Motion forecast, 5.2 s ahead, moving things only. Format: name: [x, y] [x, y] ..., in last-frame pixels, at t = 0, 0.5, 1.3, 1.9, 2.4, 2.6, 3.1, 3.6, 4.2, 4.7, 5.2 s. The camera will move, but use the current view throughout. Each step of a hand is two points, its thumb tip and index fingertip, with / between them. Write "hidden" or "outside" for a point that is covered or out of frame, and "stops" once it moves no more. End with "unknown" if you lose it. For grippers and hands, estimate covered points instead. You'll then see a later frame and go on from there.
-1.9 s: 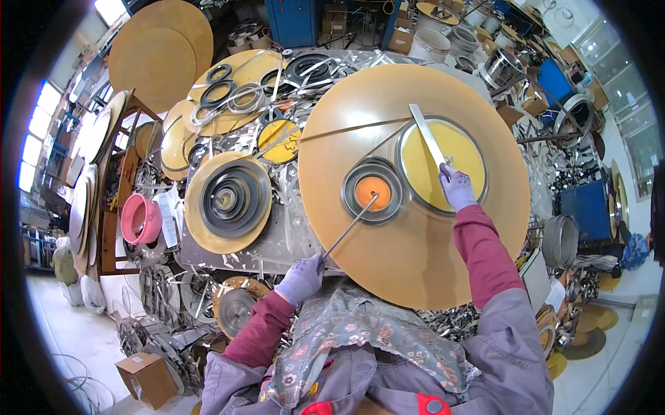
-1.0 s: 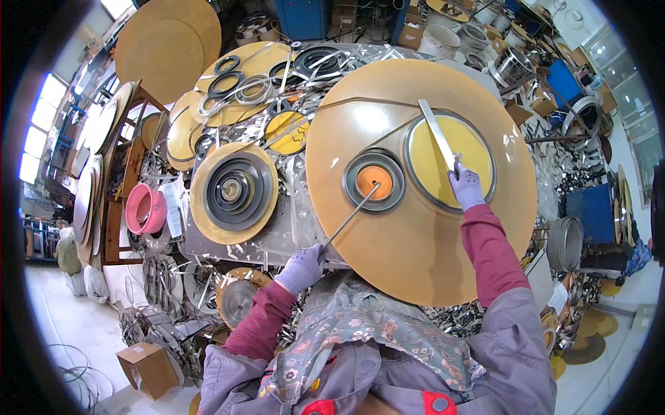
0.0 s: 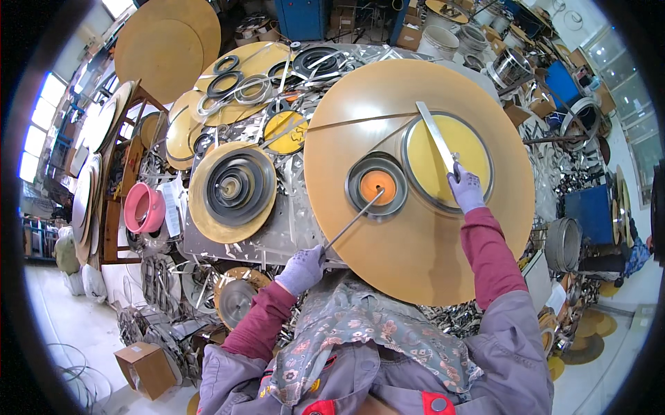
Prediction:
flat metal bar: [439, 141] [438, 140] [436, 139] [436, 141] [299, 230] [298, 229] [339, 173] [449, 139] [447, 137] stops
thin metal rod: [352, 222] [353, 225] [353, 227] [354, 226] [361, 215] [361, 215] [345, 230] [350, 224] [346, 219] [338, 225] [332, 228]
metal ring spool with orange hub: [377, 187] [378, 190] [377, 190] [380, 191] [376, 191] [375, 191] [373, 182] [375, 189] [372, 185] [365, 191] [358, 193]
left hand: [323, 258]/[320, 257] [324, 261]/[320, 260] [323, 262]/[320, 259] [323, 262]/[319, 259] [319, 264]/[317, 263] [317, 264]/[315, 263] [317, 264]/[314, 262] [318, 260]/[314, 258] [315, 257]/[312, 255] [307, 262]/[303, 261] [302, 265]/[297, 263]
right hand: [450, 175]/[456, 168] [449, 174]/[455, 169] [449, 172]/[454, 164] [449, 175]/[454, 169] [334, 239]/[325, 229] [332, 241]/[326, 230] [371, 200]/[367, 183] [457, 170]/[461, 162] stops

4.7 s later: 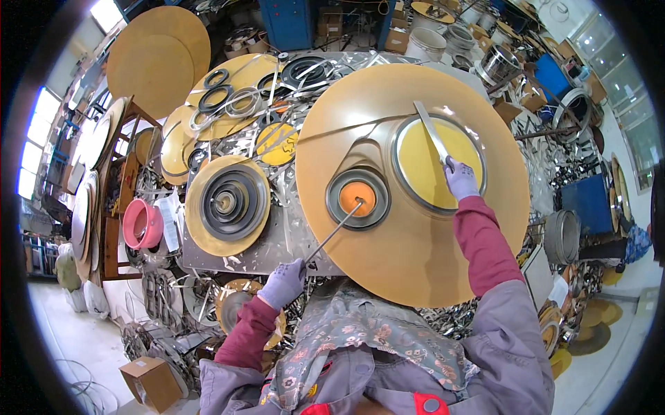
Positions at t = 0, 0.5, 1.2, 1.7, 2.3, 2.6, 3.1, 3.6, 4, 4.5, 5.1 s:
thin metal rod: [332, 233] [328, 237] [349, 247] [353, 243] [354, 243] [352, 238] stops
metal ring spool with orange hub: [357, 198] [351, 201] [374, 212] [377, 209] [380, 208] [376, 203] stops
left hand: [304, 271]/[300, 270] [299, 275]/[295, 273] [316, 282]/[313, 279] [320, 278]/[317, 276] [322, 279]/[319, 275] [319, 275]/[317, 272] stops

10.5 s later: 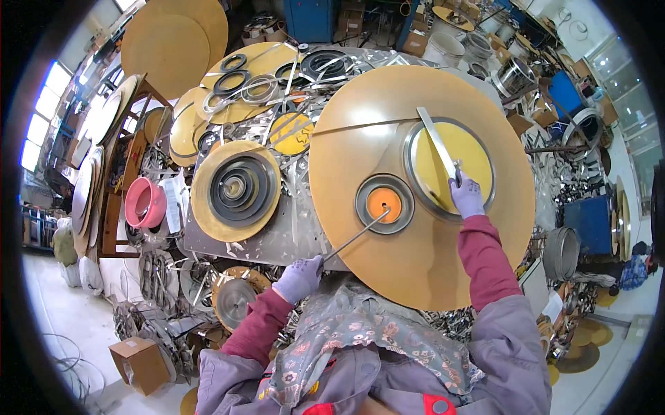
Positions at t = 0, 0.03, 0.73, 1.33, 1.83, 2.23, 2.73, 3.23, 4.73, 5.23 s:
flat metal bar: [439, 146] [440, 146] [438, 146] [438, 147] [447, 150] [441, 160] [363, 125] [242, 143] [533, 137] [542, 169]
thin metal rod: [355, 236] [355, 235] [355, 236] [351, 233] [353, 210] [356, 216] [360, 230] [356, 237] [345, 210] [343, 211]
metal ring spool with orange hub: [383, 204] [384, 205] [384, 204] [378, 199] [377, 178] [380, 182] [382, 190] [383, 167] [368, 179] [367, 178]
long thin metal strip: [357, 126] [357, 126] [357, 126] [357, 126] [357, 126] [357, 126] [357, 126] [243, 123] [416, 96] [388, 115]
left hand: [320, 270]/[317, 266] [320, 270]/[317, 266] [320, 270]/[317, 267] [318, 267]/[316, 265] [319, 246]/[318, 241] [325, 254]/[322, 250] [330, 265]/[329, 260] [334, 270]/[334, 263] [314, 251]/[311, 247] [311, 249]/[309, 245]
right hand: [451, 180]/[458, 174] [451, 180]/[458, 174] [449, 181]/[456, 176] [451, 181]/[457, 176] [459, 185]/[464, 180] [458, 197]/[464, 187] [379, 143]/[374, 132] [271, 144]/[268, 139] [544, 144]/[543, 140] [557, 171]/[556, 164]

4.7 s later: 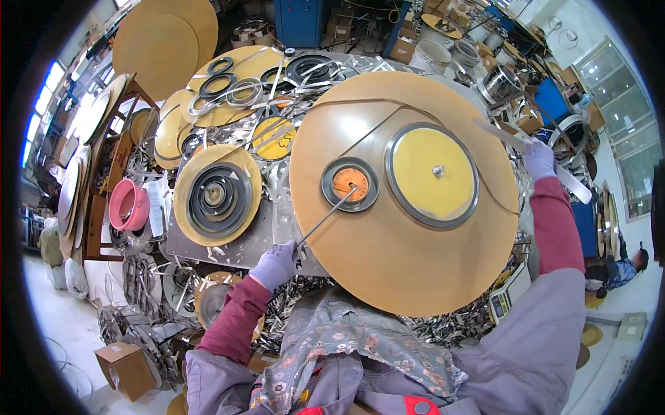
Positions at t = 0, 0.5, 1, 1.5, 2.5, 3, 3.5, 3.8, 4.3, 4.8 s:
flat metal bar: [517, 143] [526, 174] [475, 215] [423, 146] [422, 150] stops
thin metal rod: [326, 216] [324, 217] [315, 226] [338, 227] [337, 229] [324, 219] [324, 224] [326, 227] [330, 232] [330, 235]
metal ring spool with orange hub: [349, 185] [348, 184] [340, 195] [363, 194] [364, 198] [350, 188] [351, 194] [354, 197] [358, 204] [357, 205]
long thin metal strip: [400, 103] [371, 121] [348, 128] stops
left hand: [295, 256]/[292, 253] [292, 254]/[290, 250] [282, 262]/[280, 260] [305, 263]/[304, 260] [303, 265]/[302, 260] [295, 260]/[293, 256] [295, 257]/[292, 255] [296, 261]/[294, 257] [298, 266]/[297, 262] [299, 270]/[296, 267]
right hand: [528, 149]/[527, 145] [541, 176]/[540, 169] [505, 210]/[501, 204] [432, 178]/[435, 171] [431, 183]/[435, 177] [425, 183]/[428, 177] stops

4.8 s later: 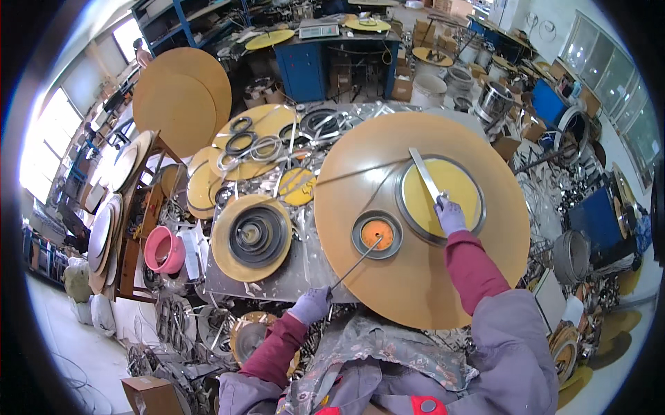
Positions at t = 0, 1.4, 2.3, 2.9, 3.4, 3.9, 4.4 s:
flat metal bar: [427, 179] [423, 184] [307, 268] stops
thin metal rod: [355, 265] [333, 279] [310, 285] [237, 293] [248, 301] stops
metal ring spool with orange hub: [376, 234] [349, 246] [305, 253] [300, 224] stops
left hand: [330, 298]/[328, 296] [318, 318]/[315, 315] [308, 322]/[304, 321] [258, 313]/[243, 310] [327, 288]/[323, 277] [323, 306]/[314, 292] [313, 324]/[303, 311]
right hand: [436, 206]/[440, 201] [434, 210]/[440, 206] [346, 284]/[340, 270] [344, 286]/[338, 271] stops

